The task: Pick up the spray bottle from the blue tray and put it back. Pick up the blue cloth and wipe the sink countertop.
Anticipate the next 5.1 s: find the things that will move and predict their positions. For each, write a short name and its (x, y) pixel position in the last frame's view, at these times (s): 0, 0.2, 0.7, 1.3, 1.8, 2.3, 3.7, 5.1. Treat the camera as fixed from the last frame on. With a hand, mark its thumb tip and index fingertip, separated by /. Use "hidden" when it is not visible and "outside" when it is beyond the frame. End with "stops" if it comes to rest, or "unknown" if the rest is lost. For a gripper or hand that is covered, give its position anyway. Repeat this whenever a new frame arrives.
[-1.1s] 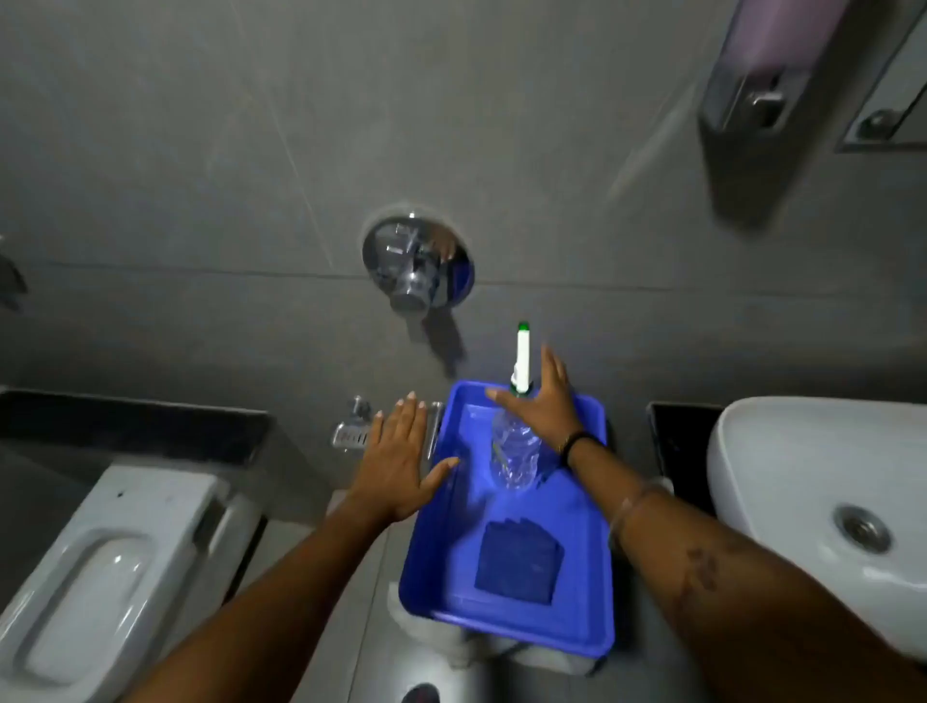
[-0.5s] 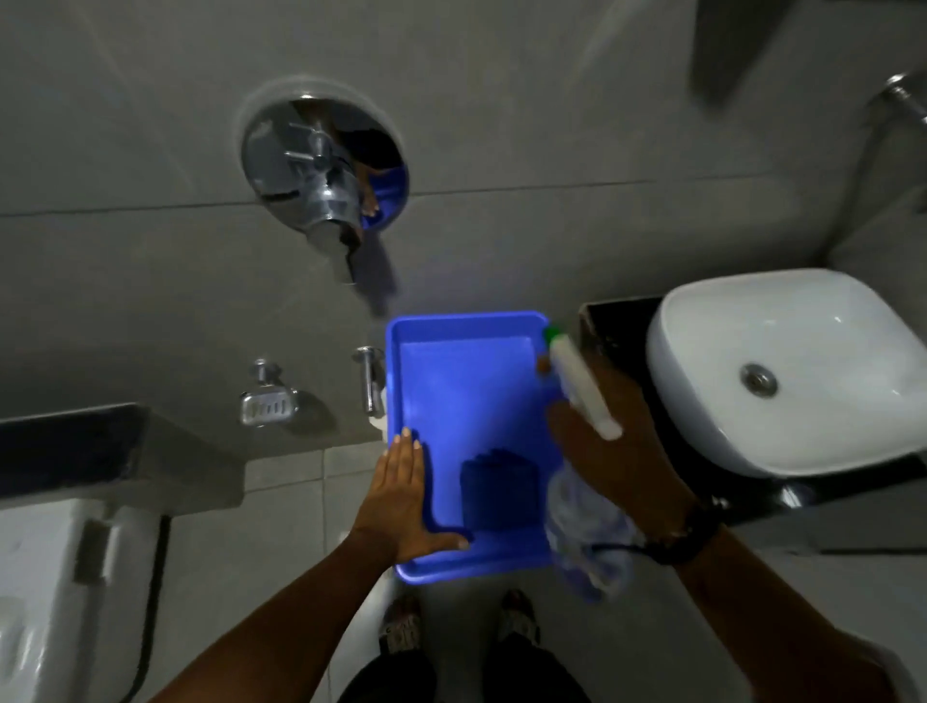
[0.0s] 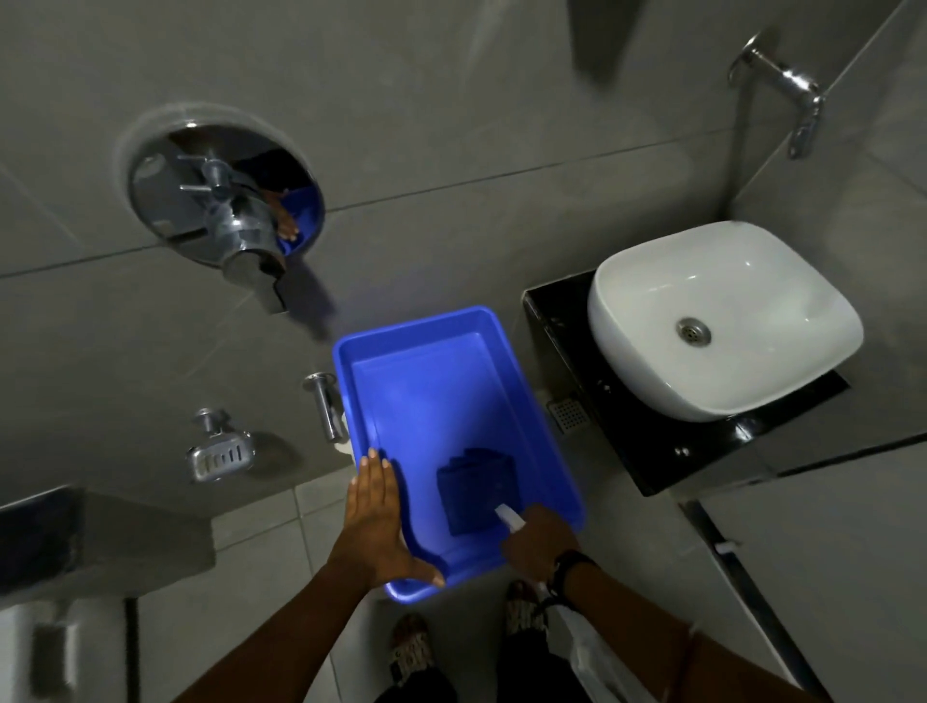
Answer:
clear spray bottle with white and green nozzle: (565, 609) (571, 604) (528, 444) (441, 357) stops
blue cloth: (477, 491) (477, 491) (477, 491) (477, 491) (476, 485) (517, 474) (665, 443) (673, 446)
left hand: (450, 580)/(384, 457) (449, 579)/(381, 456) (441, 582)/(380, 455) (448, 517)/(390, 453) (469, 497)/(458, 498) (519, 472)/(526, 462) (763, 482)/(670, 430) (751, 499)/(679, 429)
right hand: (507, 541)/(512, 539) (509, 534)/(512, 529) (508, 360)/(503, 340) (421, 317)/(438, 287) (492, 494)/(506, 486) (541, 470)/(547, 466) (749, 344)/(742, 345) (767, 345)/(756, 343)

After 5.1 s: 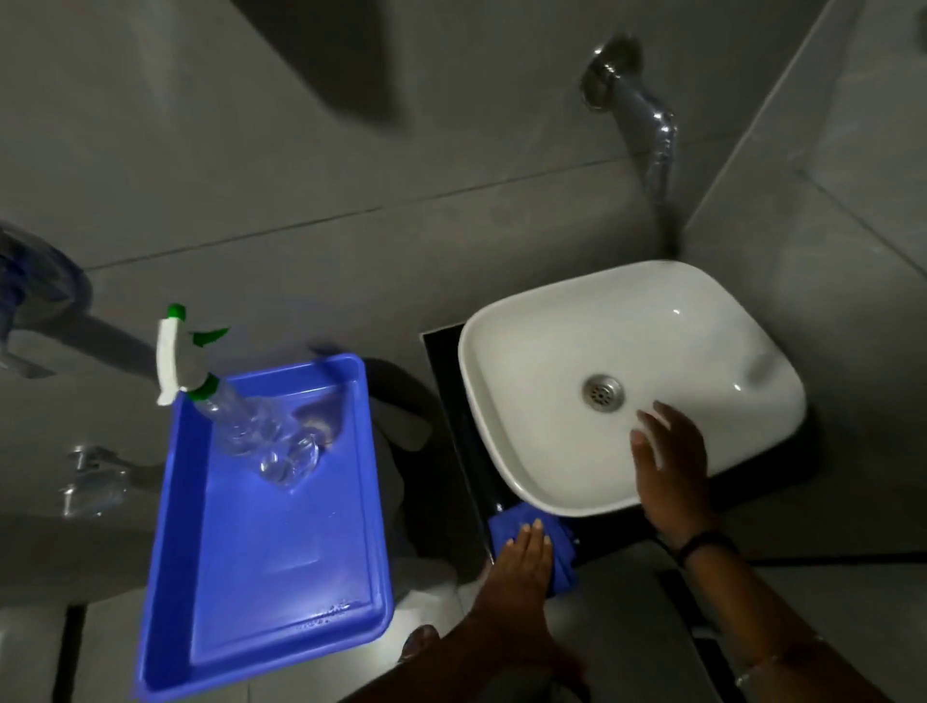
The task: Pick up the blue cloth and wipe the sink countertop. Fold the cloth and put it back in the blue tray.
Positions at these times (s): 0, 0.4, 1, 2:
blue cloth: (532, 542) (558, 548) (809, 467) (516, 610)
left hand: (590, 635)/(541, 521) (535, 462)/(470, 416) (576, 429)/(498, 394) (484, 533)/(488, 519)
right hand: (639, 433)/(644, 424) (501, 602)/(516, 531) (759, 488)/(774, 446) (527, 573)/(502, 560)

